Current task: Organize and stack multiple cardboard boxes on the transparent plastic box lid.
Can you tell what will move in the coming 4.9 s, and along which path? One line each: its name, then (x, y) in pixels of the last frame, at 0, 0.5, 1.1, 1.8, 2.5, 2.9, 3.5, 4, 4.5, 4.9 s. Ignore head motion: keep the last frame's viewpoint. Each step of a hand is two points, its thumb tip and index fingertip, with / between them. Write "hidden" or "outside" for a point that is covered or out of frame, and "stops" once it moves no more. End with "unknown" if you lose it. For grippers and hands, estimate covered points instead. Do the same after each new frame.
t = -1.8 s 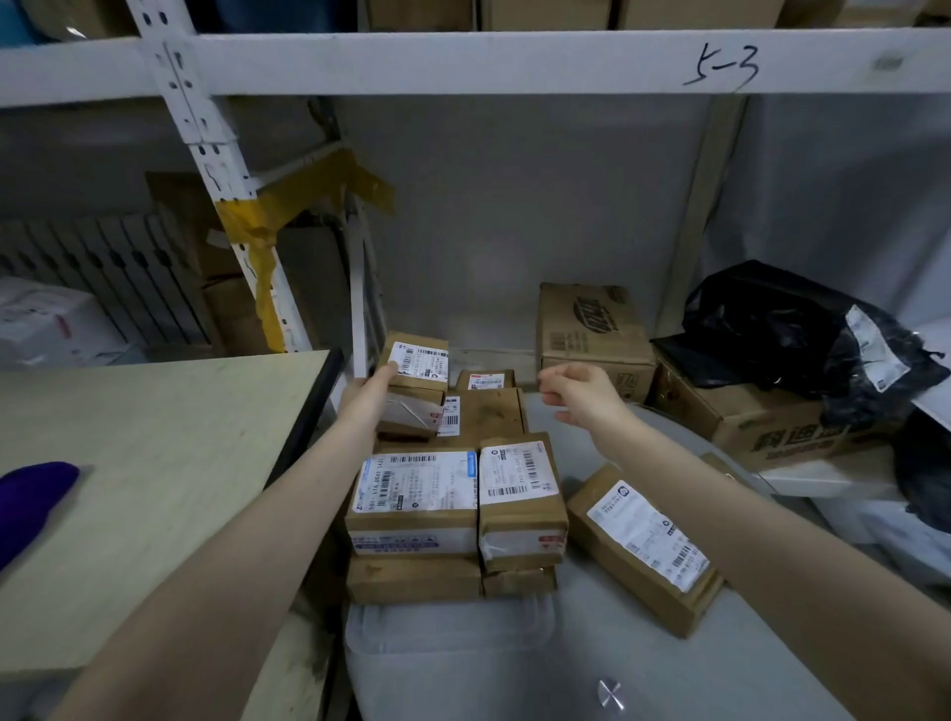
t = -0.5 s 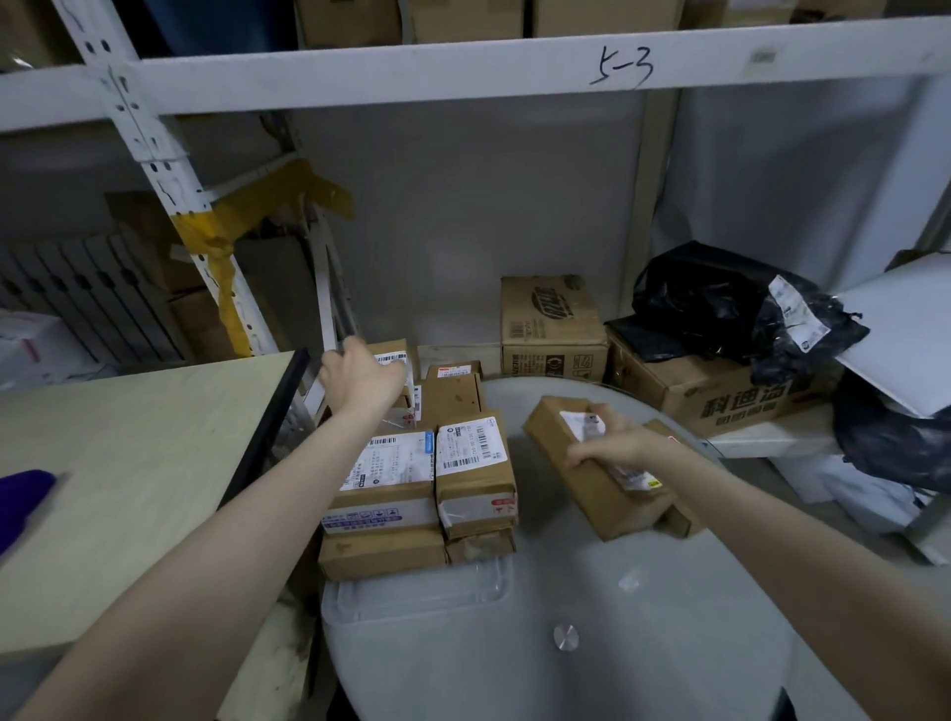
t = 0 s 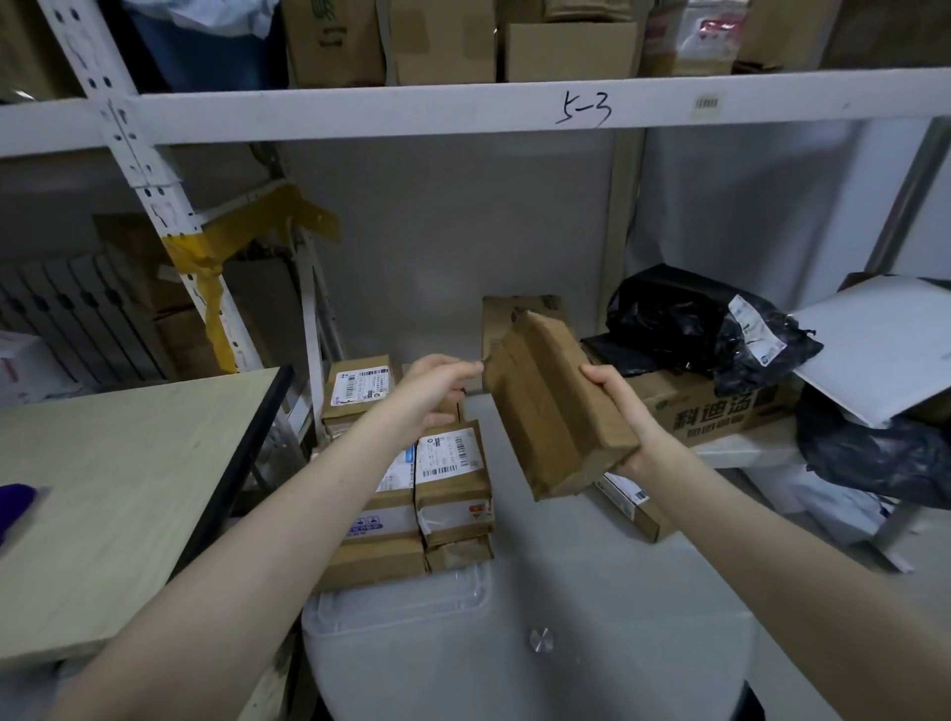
small taped cardboard box with white label: (361, 394) (361, 394) (361, 394) (327, 327) (353, 341) (369, 345) (401, 349) (371, 359) (319, 349) (310, 327)
long cardboard box with yellow-marked label: (556, 401) (542, 412) (503, 369) (479, 371) (417, 410) (409, 410) stops
flat cardboard box with red-marked label: (636, 502) (636, 502) (636, 502) (636, 502) (636, 502) (636, 502) (599, 455) (546, 371) (465, 355) (387, 390)
left hand: (484, 364)/(467, 362) (488, 364)/(487, 376) (435, 366)/(451, 307) (361, 341)/(301, 331) (385, 358)/(335, 339) (398, 356)/(348, 339) (415, 358)/(363, 337) (389, 363)/(337, 345) (337, 349)/(282, 338) (313, 337)/(275, 319)
right hand: (578, 369)/(554, 390) (573, 381)/(555, 399) (556, 375)/(508, 426) (511, 358)/(503, 357) (432, 365)/(445, 384) (517, 391)/(523, 400) (586, 486)/(625, 445) (580, 364)/(514, 388) (463, 379)/(488, 348) (404, 409)/(394, 360)

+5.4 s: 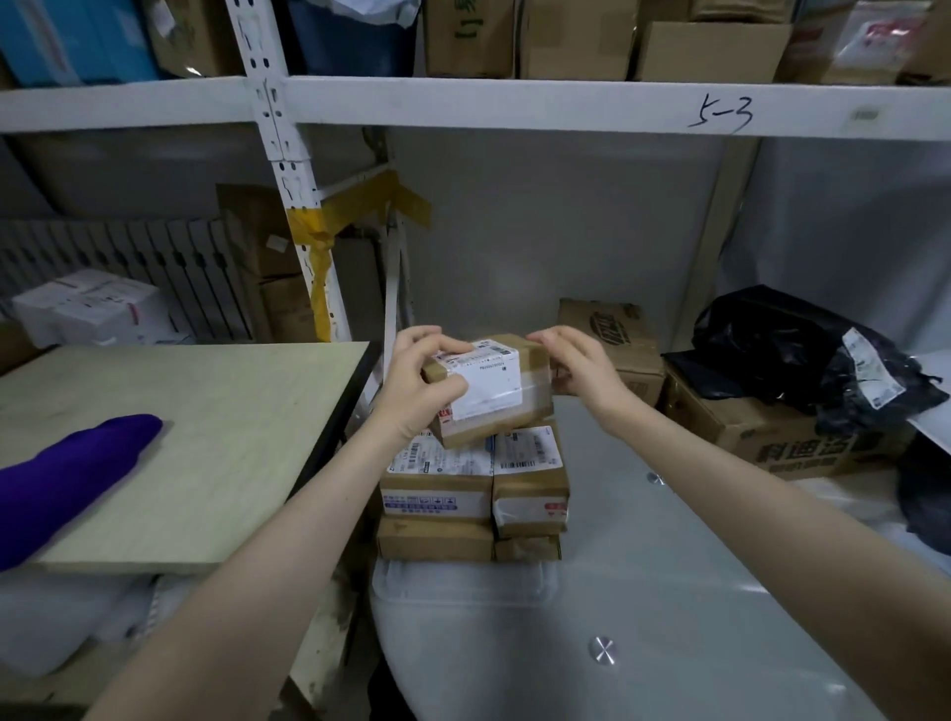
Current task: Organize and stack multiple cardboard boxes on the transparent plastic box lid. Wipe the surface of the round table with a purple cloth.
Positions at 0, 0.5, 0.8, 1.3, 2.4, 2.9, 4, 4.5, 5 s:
small taped cardboard box with white label: (490, 388) (484, 433) (476, 431) (476, 432) (493, 411) stops
purple cloth: (71, 479) (71, 479) (71, 479) (71, 479) (117, 449) (333, 378) (616, 436) (565, 435) (559, 410)
left hand: (463, 386)/(471, 357) (467, 450)/(472, 393) (448, 436)/(451, 381) (434, 432)/(447, 405) (95, 457)/(92, 458) (330, 291)/(321, 322) (512, 352)/(509, 348) (517, 356)/(511, 356) (529, 364)/(524, 351)
right hand: (533, 339)/(524, 346) (510, 452)/(531, 411) (505, 456)/(523, 424) (521, 438)/(523, 425) (263, 437)/(247, 441) (323, 332)/(305, 331) (594, 439)/(603, 409) (562, 436)/(550, 418) (553, 411)/(550, 386)

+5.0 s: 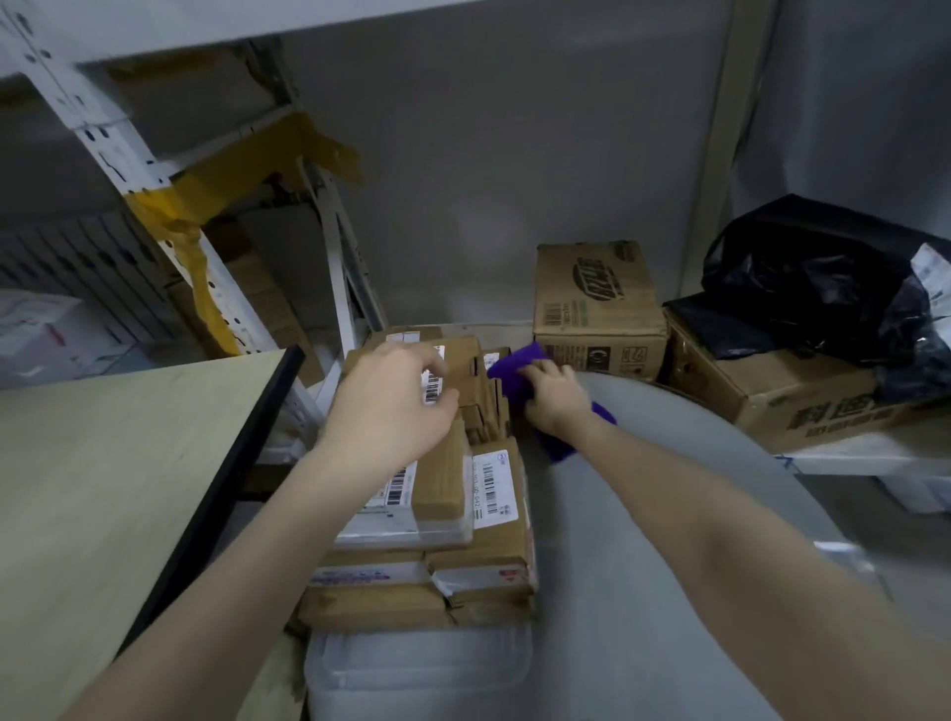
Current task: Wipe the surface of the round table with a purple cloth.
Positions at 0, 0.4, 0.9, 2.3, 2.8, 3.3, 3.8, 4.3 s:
purple cloth: (538, 395) (566, 395) (674, 515) (597, 501) (560, 423) (627, 616) (726, 612) (657, 641)
transparent plastic box lid: (419, 657) (419, 657) (419, 657) (391, 609) (396, 609) (394, 603) (396, 605) (386, 608)
left hand: (454, 382)/(451, 361) (508, 371)/(495, 335) (606, 475)/(602, 448) (488, 614)/(495, 593) (479, 650)/(503, 621) (483, 607)/(492, 596) (485, 608)/(504, 588) (481, 610)/(494, 597)
right hand: (526, 404)/(520, 372) (555, 402)/(546, 381) (632, 503)/(604, 469) (592, 499)/(566, 471) (547, 440)/(526, 413) (635, 604)/(580, 602) (698, 598)/(671, 547) (622, 606)/(595, 558)

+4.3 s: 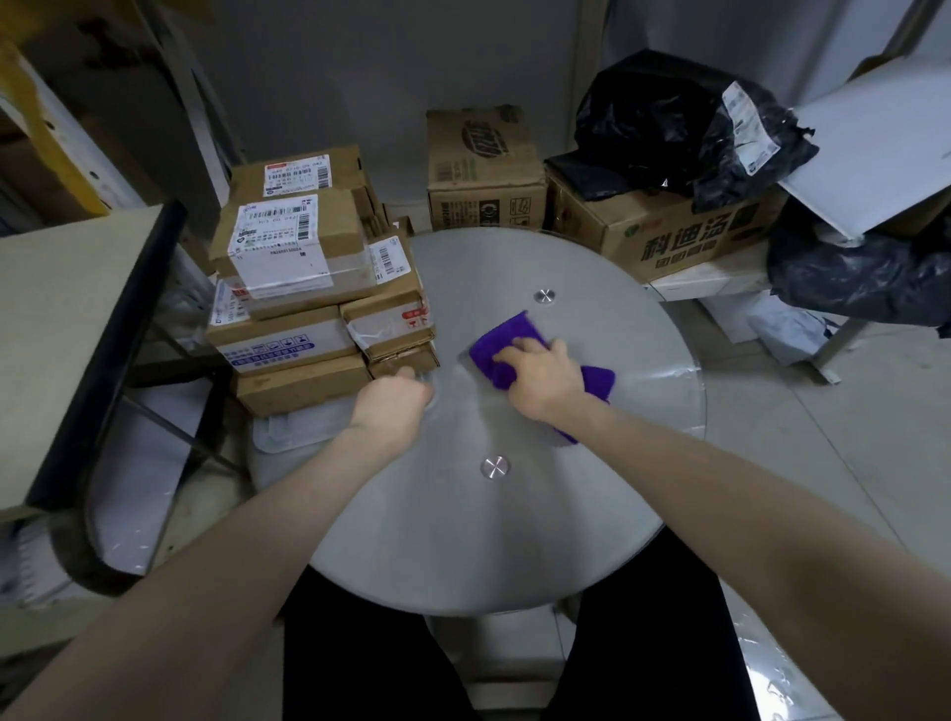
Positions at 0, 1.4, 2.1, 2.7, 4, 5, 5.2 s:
purple cloth: (532, 369) (504, 477) (468, 294) (546, 257) (471, 456) (443, 511) (529, 439)
transparent plastic box lid: (319, 425) (322, 427) (327, 413) (330, 408) (305, 430) (322, 428) (327, 432)
left hand: (403, 403)/(413, 397) (404, 410)/(416, 400) (434, 402)/(426, 390) (435, 400)/(425, 386) (395, 412)/(401, 412) (395, 411)/(405, 405) (403, 414)/(412, 405)
right hand: (514, 382)/(493, 356) (507, 505)/(478, 476) (449, 306)/(445, 276) (534, 253)/(539, 236) (471, 479)/(435, 450) (477, 543)/(431, 540) (539, 446)/(499, 421)

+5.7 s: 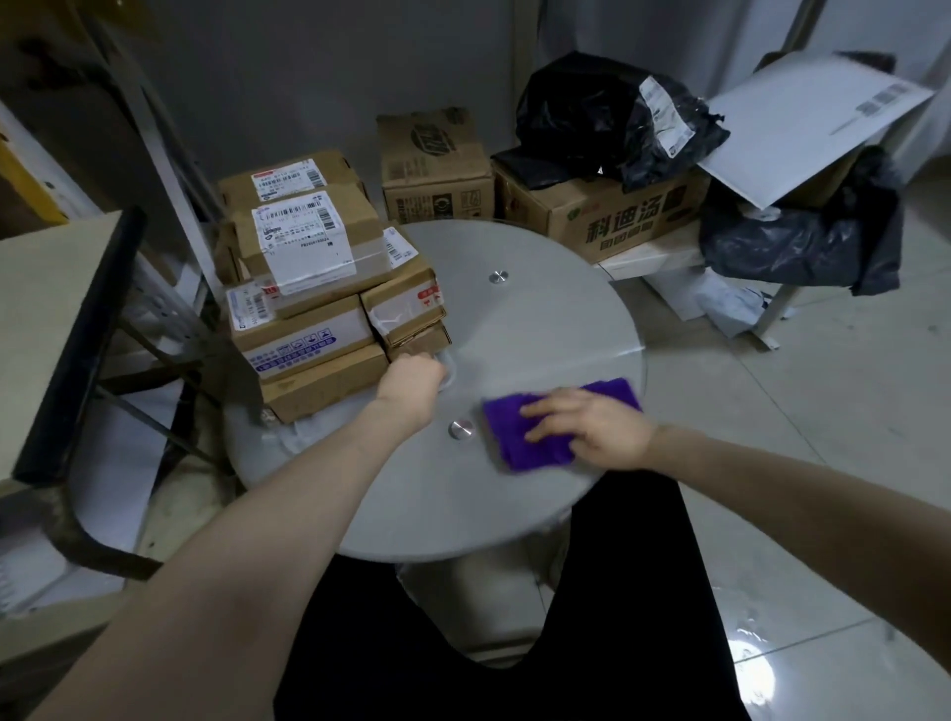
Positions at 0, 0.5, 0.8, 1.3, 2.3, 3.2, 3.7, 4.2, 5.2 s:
purple cloth: (550, 424) (518, 437) (576, 321) (519, 256) (387, 454) (277, 288) (304, 409) (443, 390) (563, 400)
transparent plastic box lid: (345, 416) (377, 401) (381, 380) (390, 337) (398, 322) (398, 322) (398, 322) (411, 337) (414, 342)
left hand: (418, 389)/(427, 379) (448, 390)/(458, 379) (440, 372)/(456, 367) (449, 346)/(464, 334) (304, 385)/(313, 376) (211, 323)/(200, 304) (262, 375)/(253, 375) (361, 391)/(363, 361) (408, 376)/(410, 362)
right hand: (582, 442)/(537, 442) (549, 454)/(512, 457) (557, 321)/(550, 299) (505, 270)/(500, 233) (361, 448)/(358, 428) (246, 324)/(262, 293) (291, 431)/(259, 406) (459, 399)/(429, 375) (593, 412)/(559, 400)

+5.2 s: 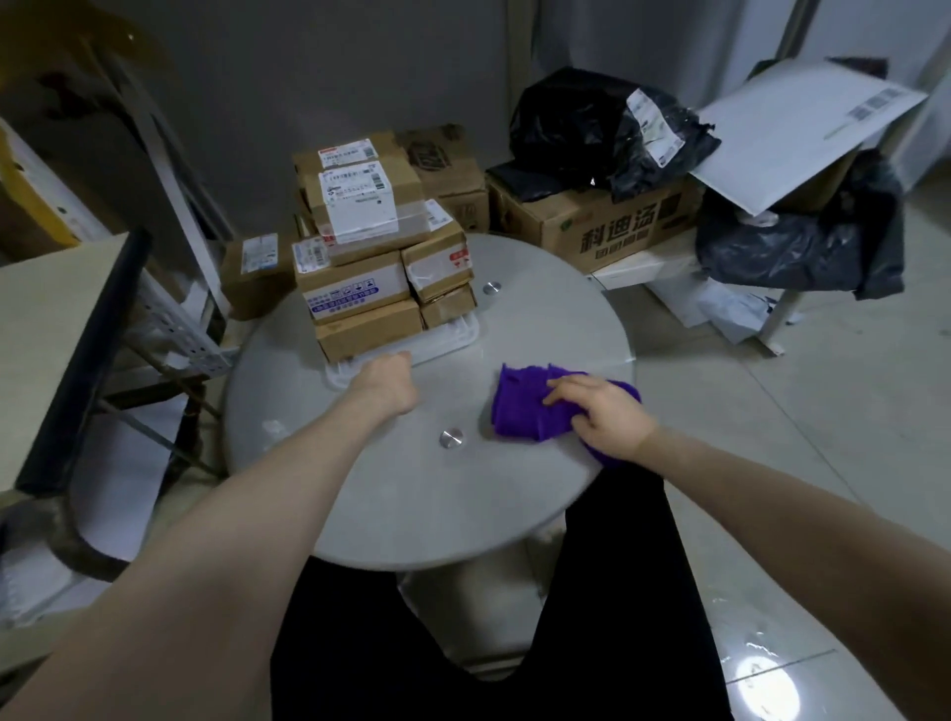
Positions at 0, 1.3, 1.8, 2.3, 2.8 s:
purple cloth: (553, 407) (592, 293) (504, 388) (374, 460) (375, 314)
left hand: (400, 386)/(404, 371) (445, 342)/(455, 337) (425, 369)/(438, 352) (364, 369)/(364, 391) (336, 341)/(339, 309)
right hand: (582, 419)/(549, 408) (588, 319)/(579, 280) (501, 414)/(489, 385) (395, 452)/(365, 420) (417, 325)/(398, 294)

